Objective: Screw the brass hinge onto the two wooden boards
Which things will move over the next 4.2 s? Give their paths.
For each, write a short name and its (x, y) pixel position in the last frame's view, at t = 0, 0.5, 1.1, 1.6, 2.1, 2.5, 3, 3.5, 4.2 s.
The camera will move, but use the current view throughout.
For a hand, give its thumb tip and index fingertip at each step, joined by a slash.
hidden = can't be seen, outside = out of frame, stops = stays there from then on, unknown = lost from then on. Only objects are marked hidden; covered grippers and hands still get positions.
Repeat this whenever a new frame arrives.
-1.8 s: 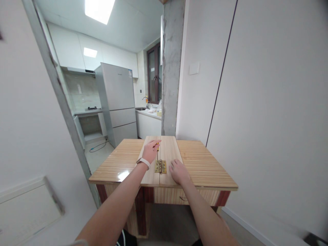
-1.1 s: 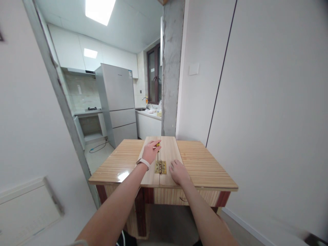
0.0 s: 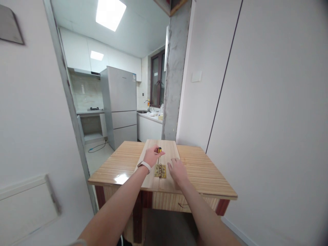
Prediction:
yellow and black screwdriver: (159, 153) (157, 152) (158, 154) (159, 155) (164, 152) (170, 158) (169, 159) (165, 156) (163, 155)
small dark screw: (157, 166) (156, 165) (155, 165) hidden hidden hidden (148, 162) (146, 159) (146, 159)
left hand: (164, 152)/(161, 152) (161, 154)/(160, 152) (159, 158)/(160, 159) (158, 162)/(159, 162) (154, 161)/(156, 161) (149, 164)/(151, 163) (150, 170)/(151, 165) stops
right hand: (169, 162)/(171, 161) (158, 149)/(162, 150) (160, 151)/(157, 150) (160, 151)/(160, 151) (170, 152)/(165, 150) (175, 156)/(172, 156) (173, 156)/(171, 156) (164, 150)/(168, 150) (166, 151)/(164, 151)

